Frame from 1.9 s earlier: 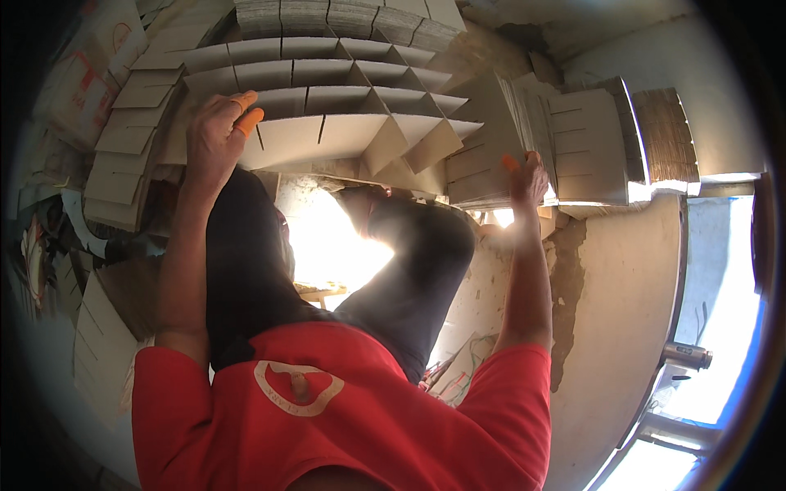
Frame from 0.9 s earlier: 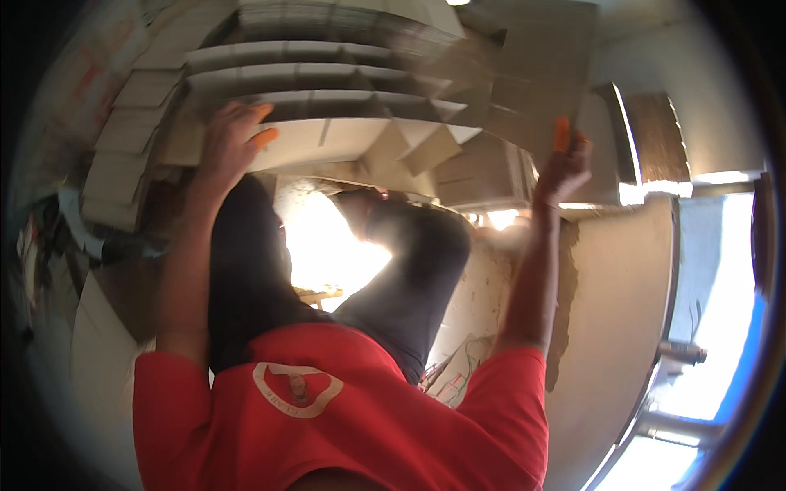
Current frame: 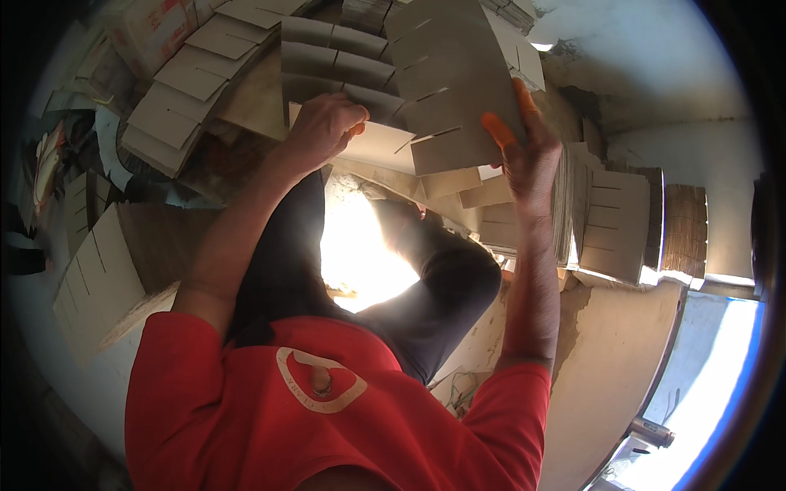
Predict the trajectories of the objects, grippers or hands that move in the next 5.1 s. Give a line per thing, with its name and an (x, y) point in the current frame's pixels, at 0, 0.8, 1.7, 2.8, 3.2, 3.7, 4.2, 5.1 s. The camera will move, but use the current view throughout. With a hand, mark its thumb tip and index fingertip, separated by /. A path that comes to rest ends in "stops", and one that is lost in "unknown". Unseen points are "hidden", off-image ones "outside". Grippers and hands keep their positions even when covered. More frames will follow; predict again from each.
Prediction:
cardboard divider grid: (375, 98) (378, 102) (422, 115) (335, 87) (366, 113) (392, 96) (402, 98) outside
short slotted cardboard sheet: (448, 83) (411, 82) (403, 163) (403, 163) (403, 163) (403, 163) (412, 91) hidden
short slotted cardboard sheet: hidden hidden (528, 195) (393, 57) (361, 65) (348, 73) (354, 90) hidden
left hand: (360, 128)/(362, 119) (361, 122)/(361, 113) (331, 115)/(336, 87) (335, 117)/(341, 108) (337, 115)/(342, 106) (339, 111)/(345, 103) (333, 110)/(357, 56) (230, 18)/outside
right hand: (488, 117)/(514, 82) (433, 130)/(442, 82) (542, 212)/(559, 211) (435, 67)/(452, 25) (388, 72)/(392, 43) (363, 118)/(358, 81) (444, 67)/(490, 53) (499, 173)/(506, 147)

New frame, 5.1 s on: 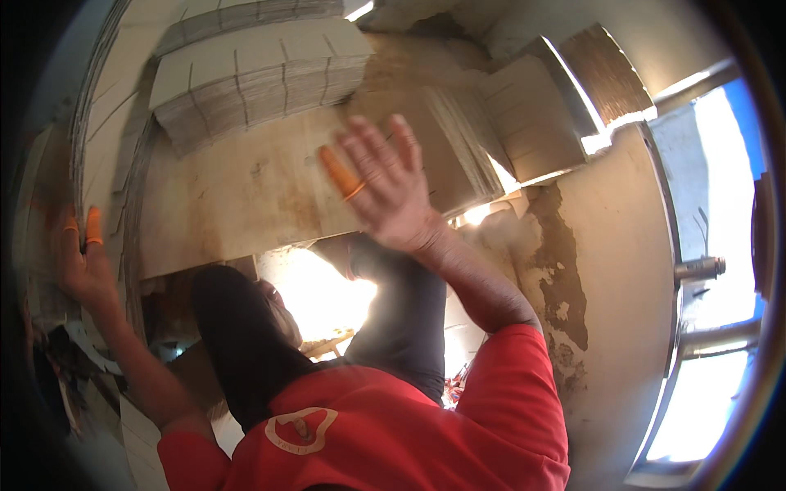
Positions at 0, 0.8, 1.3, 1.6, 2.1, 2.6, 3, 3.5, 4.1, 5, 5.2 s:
cardboard divider grid: (111, 147) (123, 174) (140, 144) stops
short slotted cardboard sheet: (411, 141) (411, 141) (434, 155) (419, 154) (439, 60) (428, 46) (430, 62) (420, 63) (413, 59) (388, 66) (391, 66)
long slotted cardboard strip: hidden (261, 55) (261, 55) (261, 55) (261, 55) (251, 60) (247, 60) (254, 82) (255, 101) (291, 154) (292, 155)
long slotted cardboard strip: hidden hidden hidden hidden hidden hidden hidden hidden (256, 42) (250, 57) (253, 59)
left hand: (87, 220)/(77, 199) (123, 228)/(113, 215) (167, 234)/(161, 217) (178, 235)/(172, 219) (245, 116)/(240, 91) (289, 68)/(292, 65) (292, 55)/(290, 53) (301, 85)/(306, 72) (302, 111)/(308, 99) (297, 71)/(296, 68) (299, 71)/(300, 69)
right hand: (354, 182)/(336, 159) (577, 128)/(590, 131) (468, 170)/(476, 165) (463, 166)/(468, 161) (454, 132)/(457, 125) (418, 99)/(419, 95) (428, 108)/(428, 110) (415, 108)/(413, 111) (402, 110)/(399, 109) (375, 117)/(374, 121) (380, 129)/(374, 123)

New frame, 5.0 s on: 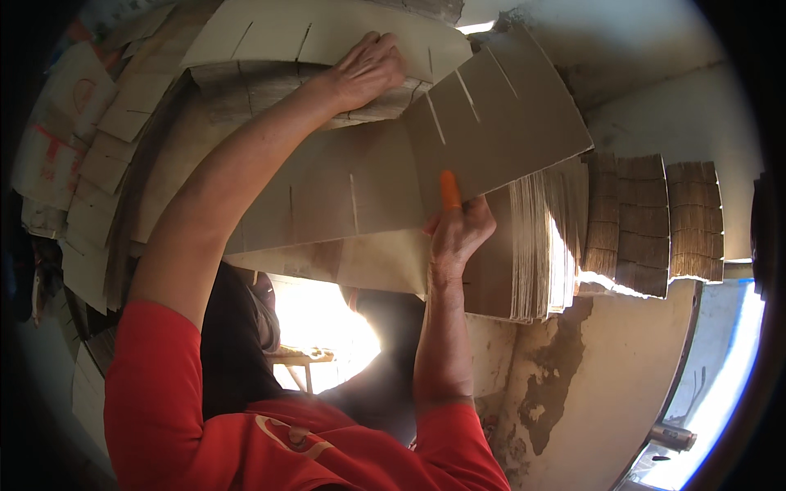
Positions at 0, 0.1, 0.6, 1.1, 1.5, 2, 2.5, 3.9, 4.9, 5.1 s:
short slotted cardboard sheet: (494, 120) (497, 122) (500, 116) (488, 123) (483, 127) (472, 128) (456, 128) (468, 138) (393, 212) (391, 195)
long slotted cardboard strip: (332, 184) (333, 185) (336, 194) (294, 216) (344, 236) (346, 234) (345, 236) (350, 238) (280, 261) (286, 217)
long slotted cardboard strip: (325, 34) (328, 39) (320, 59) (293, 147) (330, 182) (334, 184) (320, 228) hidden (264, 245) (273, 194)
long slotted cardboard strip: hidden hidden hidden (319, 37) (323, 40) (315, 56) (300, 144) (338, 182) (253, 222) (262, 181)
long slotted cardboard strip: hidden hidden hidden hidden hidden hidden (323, 37) (331, 58) (246, 145) (271, 144)
left hand: (380, 73)/(381, 67) (382, 73)/(384, 70) (383, 112)/(391, 102) (374, 185)/(379, 172) (395, 94)/(399, 63) (375, 98)/(381, 89) (368, 180)/(378, 165) (390, 91)/(410, 76) (340, 135)/(342, 128) (302, 125)/(303, 93)
right hand: (451, 179)/(448, 180) (451, 194)/(447, 182) (448, 194)/(452, 171) (457, 178)/(456, 179) (452, 189)/(448, 201) (439, 184)/(442, 205) (449, 183)/(454, 201) (451, 191)/(463, 197) (408, 143)/(421, 85) (397, 98)/(391, 80)

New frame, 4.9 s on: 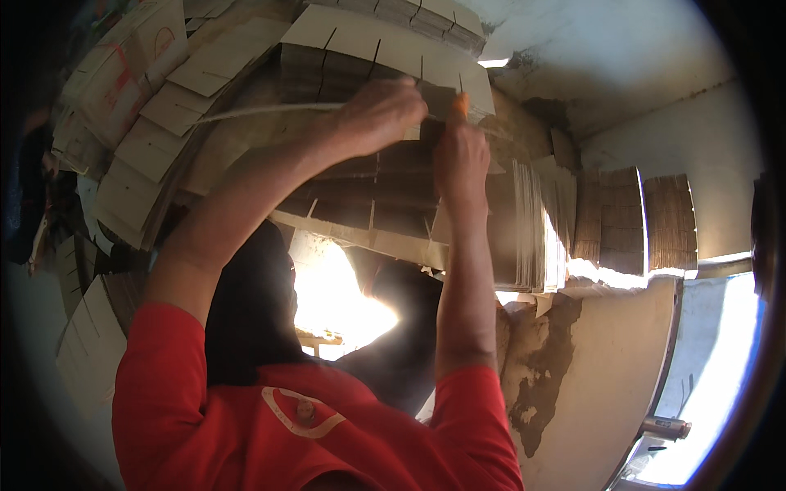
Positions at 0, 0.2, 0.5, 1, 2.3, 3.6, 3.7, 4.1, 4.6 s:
short slotted cardboard sheet: (448, 172) (440, 168) (442, 186) (444, 238) stops
long slotted cardboard strip: (350, 206) (352, 179) (353, 187) (373, 191) (354, 208) (339, 206) stops
long slotted cardboard strip: (350, 184) (352, 155) (360, 158) (329, 169) stops
long slotted cardboard strip: (356, 160) (352, 141) (366, 142) (328, 141) stops
long slotted cardboard strip: (344, 113) (353, 121) (361, 120) (363, 120) (363, 120) (329, 116) (327, 112) (329, 109) (319, 116)
short slotted cardboard sheet: hidden hidden (490, 222) (489, 219) (453, 150) (419, 149) (414, 146) (400, 144) (392, 235)
left hand: (412, 121)/(414, 117) (379, 112)/(381, 89) (331, 110)/(336, 94) (341, 168)/(348, 153) (342, 199)/(338, 191) (333, 106)/(324, 100) (332, 103)/(321, 99) (335, 94)/(326, 93) (330, 96)/(336, 69)
right hand: (455, 134)/(467, 98) (446, 106)/(442, 93) (433, 124)/(432, 113) (507, 242)/(535, 232) (499, 186)/(520, 150) (463, 189)/(474, 151) (448, 191)/(458, 149) (429, 194)/(434, 141) (483, 207)/(501, 190)

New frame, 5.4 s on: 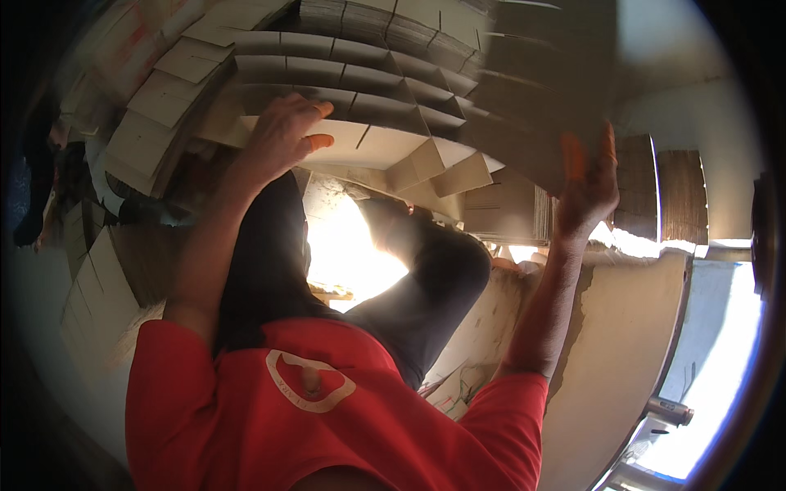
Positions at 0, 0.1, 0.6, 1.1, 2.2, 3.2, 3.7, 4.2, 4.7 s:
long slotted cardboard strip: (362, 145) (360, 143) (353, 142) (350, 142) (351, 139) (364, 142) (341, 140) (323, 139) (322, 140)
short slotted cardboard sheet: (540, 92) (473, 82) (399, 66) (387, 63) (358, 101) (366, 161) stops
short slotted cardboard sheet: hidden hidden hidden hidden (510, 180) (537, 151) (373, 50) (312, 46) (307, 53)
left hand: (326, 135)/(329, 109) (327, 137)/(332, 116) (326, 128)/(331, 123) (325, 128)/(330, 125) (330, 124)/(335, 115) (288, 125)/(289, 98) (280, 126)/(283, 109) (283, 124)/(289, 113) (283, 125)/(288, 115)
right hand: (571, 142)/(599, 124) (526, 118)/(556, 87) (440, 87)/(457, 52) (434, 84)/(452, 48) (372, 147)/(375, 95) (550, 190)/(561, 195) (444, 72)/(470, 30) (376, 50)/(395, 10) (375, 56)/(385, 21)

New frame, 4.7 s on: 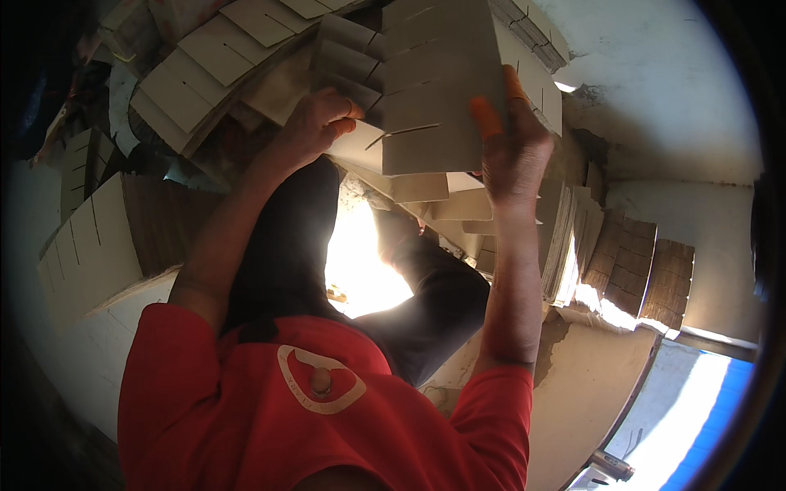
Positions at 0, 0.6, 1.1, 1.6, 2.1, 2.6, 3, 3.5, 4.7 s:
long slotted cardboard strip: (375, 150) (369, 152) (388, 161) (411, 162) (409, 134) (294, 17) (250, 14) stops
long slotted cardboard strip: (362, 98) (362, 98) (362, 98) (420, 124) hidden hidden hidden hidden hidden
long slotted cardboard strip: (361, 68) (361, 68) (361, 68) (420, 92) hidden hidden hidden hidden hidden
long slotted cardboard strip: (359, 37) (359, 37) (359, 37) (411, 61) hidden hidden hidden hidden hidden
short slotted cardboard sheet: (420, 188) (420, 188) (420, 188) (440, 130) hidden hidden hidden hidden hidden
short slotted cardboard sheet: (440, 86) (405, 84) (389, 86) (387, 104) hidden hidden hidden hidden hidden
short slotted cardboard sheet: hidden (543, 229) (543, 229) (543, 229) (543, 229) (543, 229) (525, 237) (606, 213) (590, 168)
left hand: (348, 126)/(357, 117) (354, 127)/(361, 119) (357, 125)/(364, 118) (362, 128)/(387, 91) (382, 88)/(399, 72) outside (268, 33)/(267, 22) (345, 40)/(346, 21) (518, 86)/(524, 87)
right hand: (479, 104)/(499, 75) (429, 108)/(441, 73) (395, 125)/(414, 75) (464, 97)/(500, 86) (439, 146)/(450, 144) (557, 200)/(592, 190) (525, 256)/(556, 244) (592, 226)/(595, 236) (572, 189)/(576, 193)

